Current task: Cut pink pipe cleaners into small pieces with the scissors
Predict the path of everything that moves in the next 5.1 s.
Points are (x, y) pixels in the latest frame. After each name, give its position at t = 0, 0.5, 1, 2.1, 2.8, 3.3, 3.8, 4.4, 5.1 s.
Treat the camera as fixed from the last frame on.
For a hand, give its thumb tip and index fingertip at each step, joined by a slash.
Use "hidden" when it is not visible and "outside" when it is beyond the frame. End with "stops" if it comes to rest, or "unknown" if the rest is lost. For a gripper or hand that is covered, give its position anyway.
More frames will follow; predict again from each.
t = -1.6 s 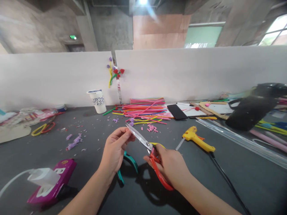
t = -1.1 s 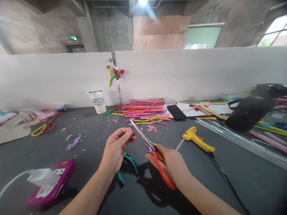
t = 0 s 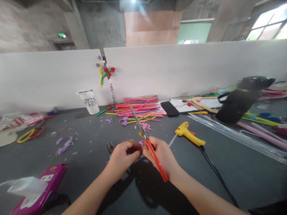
red and yellow handled scissors: (146, 140) (142, 147) (141, 147) (143, 147) (144, 147) (144, 148) (145, 146) (151, 138) (154, 138)
small pink pipe cleaner piece: (142, 149) (121, 133) (119, 133) (119, 129) (119, 129) (118, 130) (118, 130) (138, 144) (139, 149)
left hand: (141, 153)/(144, 152) (123, 135)/(123, 135) (121, 135)/(121, 136) (120, 132)/(121, 134) (120, 132)/(121, 137) (120, 133)/(122, 136) (119, 132)/(120, 134) (136, 146)/(137, 149) (140, 150)/(140, 152)
right hand: (144, 149)/(146, 152) (140, 154)/(146, 151) (139, 154)/(147, 152) (139, 153)/(147, 153) (142, 154)/(148, 150) (139, 156)/(146, 153) (140, 153)/(148, 154) (142, 148)/(144, 150) (144, 146)/(147, 149)

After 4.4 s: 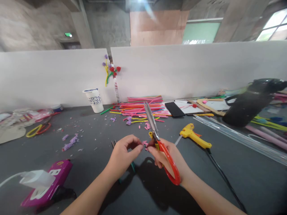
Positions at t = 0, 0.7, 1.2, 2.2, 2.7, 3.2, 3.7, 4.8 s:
red and yellow handled scissors: (157, 139) (160, 139) (151, 151) (149, 150) (150, 149) (159, 142) (163, 135) (163, 133)
small pink pipe cleaner piece: (144, 144) (145, 148) (130, 132) (124, 129) (125, 129) (132, 134) hidden hidden
left hand: (142, 146)/(143, 148) (146, 150)/(146, 151) (130, 133)/(131, 135) (126, 132)/(127, 132) (126, 132)/(128, 132) (131, 133)/(131, 134) (141, 143)/(142, 141) (145, 126)/(143, 126)
right hand: (148, 148)/(149, 149) (150, 146)/(152, 148) (145, 158)/(155, 159) (145, 156)/(150, 155) (144, 154)/(153, 157) (152, 145)/(160, 150) (158, 138)/(165, 143) (159, 138)/(165, 143)

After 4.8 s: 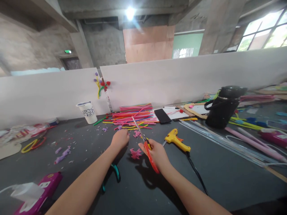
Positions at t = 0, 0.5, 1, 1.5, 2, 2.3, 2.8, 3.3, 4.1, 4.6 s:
red and yellow handled scissors: (145, 140) (141, 143) (136, 147) (134, 139) (131, 143) (132, 145) (133, 153) stops
small pink pipe cleaner piece: hidden (132, 153) (128, 157) (127, 153) (127, 154) (117, 143) (108, 138) stops
left hand: (132, 134)/(131, 135) (133, 157)/(133, 160) (128, 152)/(129, 162) (121, 151)/(116, 160) (126, 156)/(128, 155) (118, 145)/(118, 145) (109, 141)/(109, 141) (108, 141)/(108, 141) (107, 140)/(108, 139) (107, 139)/(109, 139)
right hand: (141, 146)/(147, 150) (133, 152)/(135, 153) (128, 155)/(129, 156) (127, 147)/(129, 149) (128, 153)/(130, 154) (128, 154)/(132, 152) (129, 161)/(137, 156) (130, 160)/(137, 157) (129, 159)/(138, 158) (127, 160)/(136, 158)

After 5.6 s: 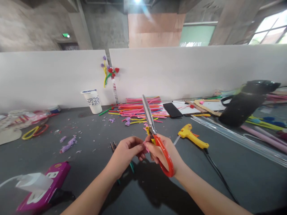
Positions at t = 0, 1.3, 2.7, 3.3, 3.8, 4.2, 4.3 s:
red and yellow handled scissors: (154, 134) (149, 143) (149, 147) (153, 140) (150, 147) stops
small pink pipe cleaner piece: (145, 146) (127, 129) (124, 128) (137, 137) (128, 130) stops
left hand: (145, 145)/(145, 147) (129, 131)/(129, 132) (126, 130)/(127, 131) (138, 137)/(138, 139) (129, 133)/(129, 132) stops
right hand: (145, 144)/(146, 144) (147, 151)/(152, 147) (147, 154)/(154, 152) (146, 146)/(152, 150) (145, 156)/(153, 151) stops

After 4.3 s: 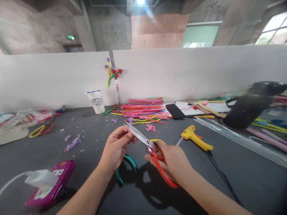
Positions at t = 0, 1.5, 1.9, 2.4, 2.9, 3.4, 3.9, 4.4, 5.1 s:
red and yellow handled scissors: (152, 147) (155, 149) (155, 147) (158, 140) (157, 138) (158, 135) (154, 139) (154, 141) (150, 146)
small pink pipe cleaner piece: (131, 130) (129, 129) (130, 130) (146, 145) (149, 147) (148, 145) (148, 145) (139, 136) (127, 127)
left hand: (132, 133)/(132, 133) (131, 132)/(130, 133) (131, 132)/(130, 132) (145, 143)/(144, 146) (150, 150)/(150, 151) (149, 148)/(150, 150) (151, 150)/(151, 151) (140, 138)/(140, 138) (127, 131)/(128, 132)
right hand: (147, 155)/(156, 152) (151, 157)/(160, 155) (154, 153)/(163, 154) (150, 147)/(152, 147) (149, 147)/(152, 148) (148, 143)/(149, 144) (150, 149)/(150, 147) (146, 148)/(152, 149) (147, 151)/(156, 150)

